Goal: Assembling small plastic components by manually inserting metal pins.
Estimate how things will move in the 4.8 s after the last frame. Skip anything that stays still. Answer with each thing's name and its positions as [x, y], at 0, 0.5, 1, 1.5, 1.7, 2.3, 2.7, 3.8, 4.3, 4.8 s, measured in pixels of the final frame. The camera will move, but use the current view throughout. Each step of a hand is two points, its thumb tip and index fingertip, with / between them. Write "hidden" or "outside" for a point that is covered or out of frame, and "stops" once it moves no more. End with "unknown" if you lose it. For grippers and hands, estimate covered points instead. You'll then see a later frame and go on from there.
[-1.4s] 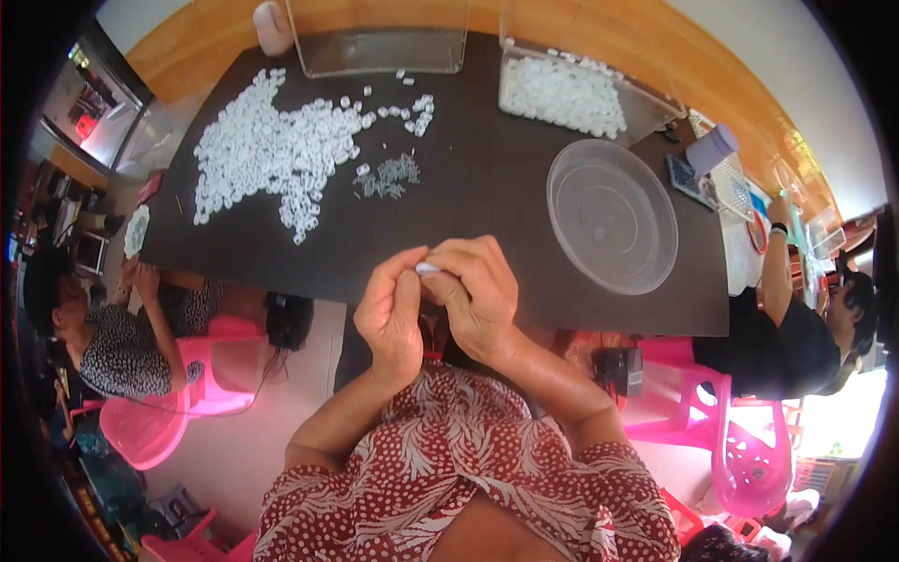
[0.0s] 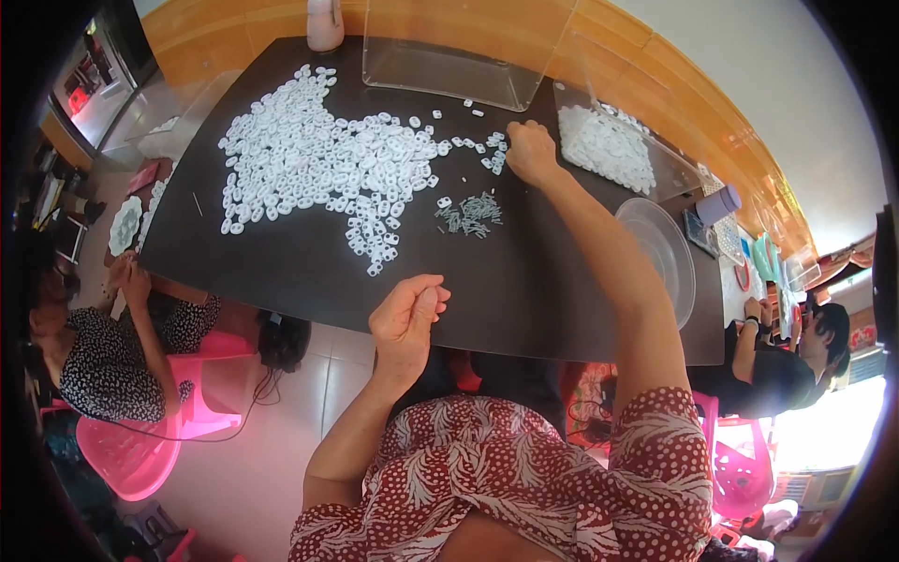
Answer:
white oval plastic shell: hidden hidden hidden [424, 252] [426, 266] [458, 274] [459, 276] [455, 281] hidden hidden
white two-hole plastic insert: [444, 202] [444, 202] [444, 202] [444, 202] [444, 202] hidden hidden hidden [423, 291] [437, 310]
left hand: [432, 290]/[438, 278] [437, 297]/[442, 286] [424, 287]/[428, 275] [425, 258]/[418, 241] [426, 270]/[419, 254] [441, 195]/[437, 194] [438, 191]/[437, 189] [405, 275]/[411, 266] [424, 290]/[426, 273] [438, 314]/[436, 295]
right hand: [513, 146]/[512, 137] [451, 157]/[446, 147] [452, 171]/[460, 163] [437, 253]/[433, 240] [438, 269]/[436, 258] [469, 268]/[468, 262] [468, 268]/[467, 261] [443, 234]/[447, 234] [455, 284]/[451, 274] [453, 304]/[451, 294]

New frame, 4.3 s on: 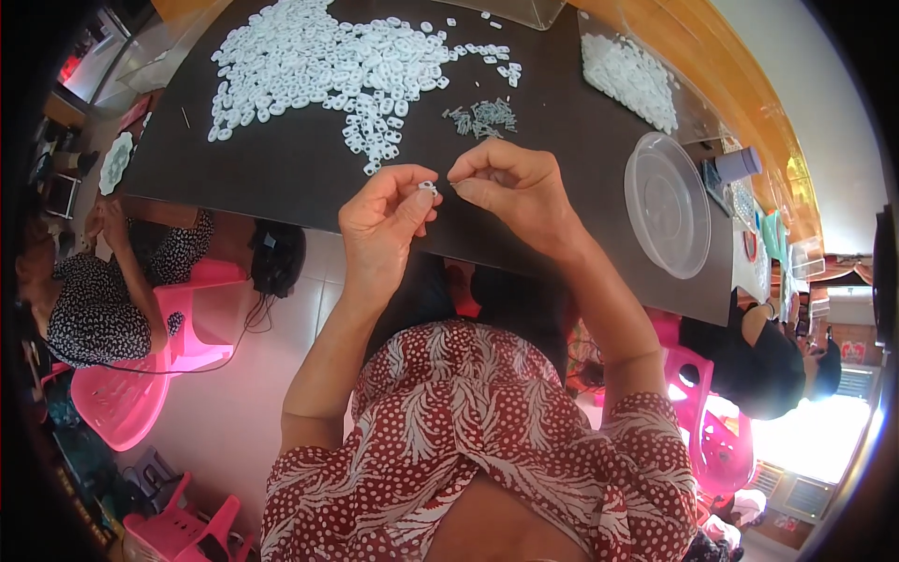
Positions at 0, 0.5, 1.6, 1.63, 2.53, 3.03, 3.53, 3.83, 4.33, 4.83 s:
white oval plastic shell: hidden hidden [469, 175] [470, 175] [456, 198] [452, 209] [451, 209] [456, 195] [441, 196] [436, 200]
white two-hole plastic insert: [427, 188] [440, 209] [432, 214] [433, 215] [426, 215] stops
small metal spring pin: hidden [449, 204] [443, 211] [444, 211] [436, 210] stops
left hand: [428, 189]/[431, 172] [442, 217]/[441, 196] [431, 219]/[431, 198] [432, 219]/[431, 198] [425, 220]/[425, 200] [424, 221]/[424, 200] [425, 219]/[425, 199] [425, 214]/[423, 192] [429, 217]/[427, 199] [425, 218]/[424, 201]
right hand: [463, 185]/[460, 175] [460, 207]/[458, 195] [482, 177]/[481, 161] [478, 177]/[477, 161] [481, 210]/[469, 193] [489, 222]/[474, 209] [460, 209]/[456, 197] [467, 192]/[462, 185] [454, 194]/[450, 186] [450, 203]/[446, 195]

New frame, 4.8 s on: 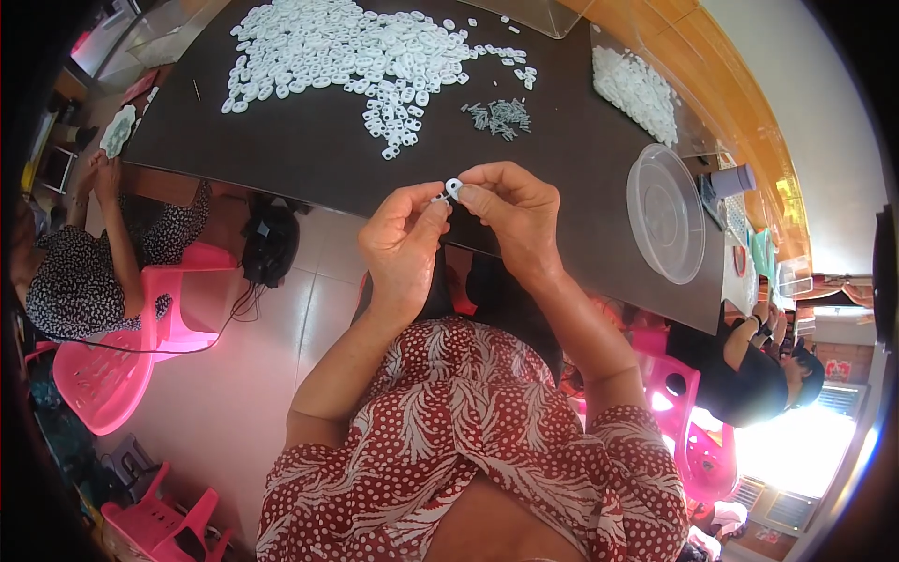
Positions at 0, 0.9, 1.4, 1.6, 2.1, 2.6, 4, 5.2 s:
white oval plastic shell: [454, 187] [453, 191] [459, 192] [458, 192] [456, 199] [454, 203] [586, 117] hidden
white two-hole plastic insert: [440, 200] [450, 202] [456, 204] [458, 204] [456, 210] hidden hidden hidden
left hand: [442, 204]/[441, 187] [444, 196]/[447, 175] [444, 197]/[450, 176] [446, 199]/[453, 176] [441, 204]/[449, 188] [435, 208]/[443, 188] [454, 131]/[469, 116] [448, 124]/[461, 112]
right hand: [468, 191]/[464, 182] [459, 210]/[460, 191] [461, 215]/[466, 187] [461, 215]/[466, 187] [462, 216]/[467, 192] [451, 223]/[465, 190] [593, 126]/[598, 115] [499, 134]/[502, 134]

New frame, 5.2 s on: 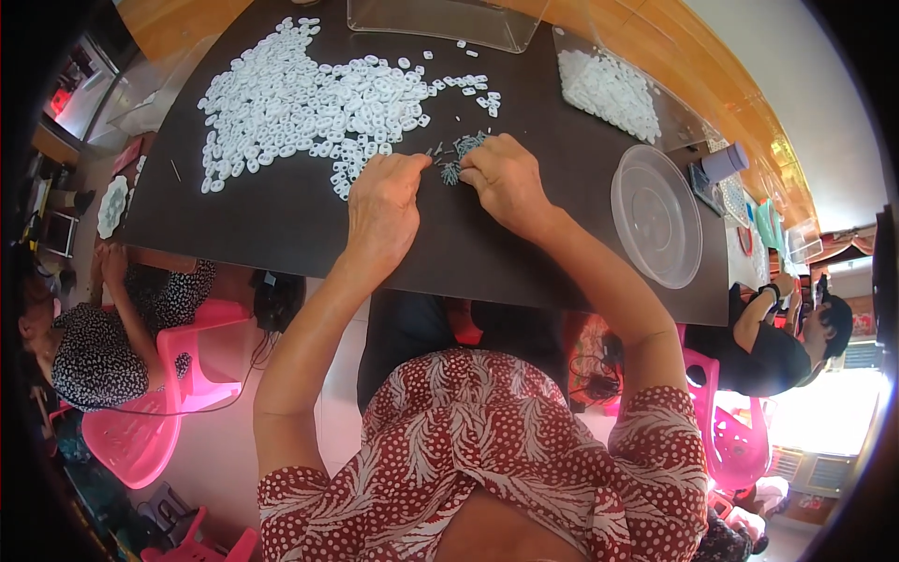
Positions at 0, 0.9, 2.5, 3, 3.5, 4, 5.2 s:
left hand: [414, 176]/[424, 161] [408, 166]/[417, 154] [403, 136]/[414, 130] [426, 121]/[427, 120] [417, 123]/[421, 124] [425, 118]/[425, 119] [431, 201]/[433, 190]
right hand: [470, 172]/[472, 171] [465, 183]/[468, 178] [486, 184]/[487, 181] [492, 187]/[495, 185] [479, 178]/[484, 179] [490, 183]/[495, 184] [465, 216]/[459, 205]

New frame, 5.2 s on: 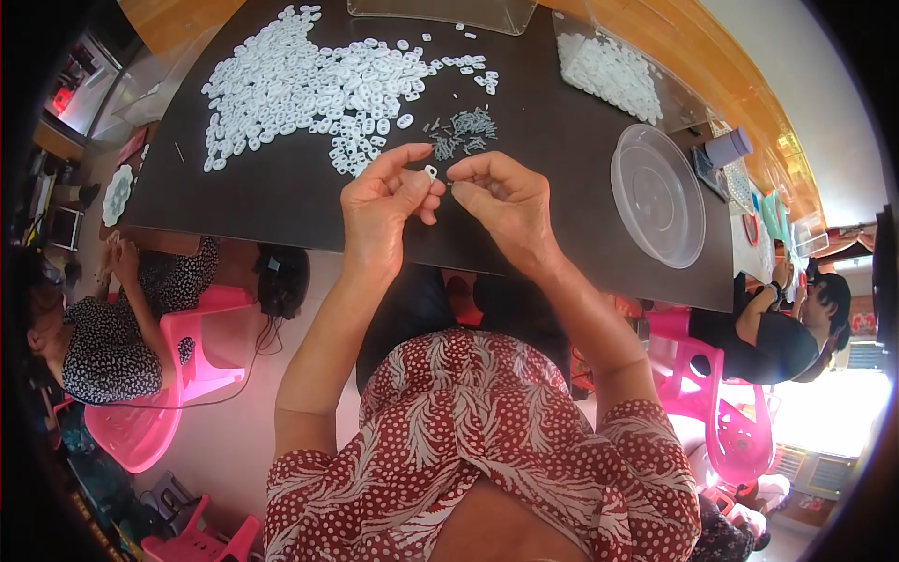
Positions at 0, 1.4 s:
white two-hole plastic insert: [430, 171] [418, 207]
small metal spring pin: [449, 183] [428, 206]
left hand: [426, 171]/[428, 162] [419, 208]/[420, 191]
right hand: [461, 187]/[454, 175] [437, 209]/[432, 194]

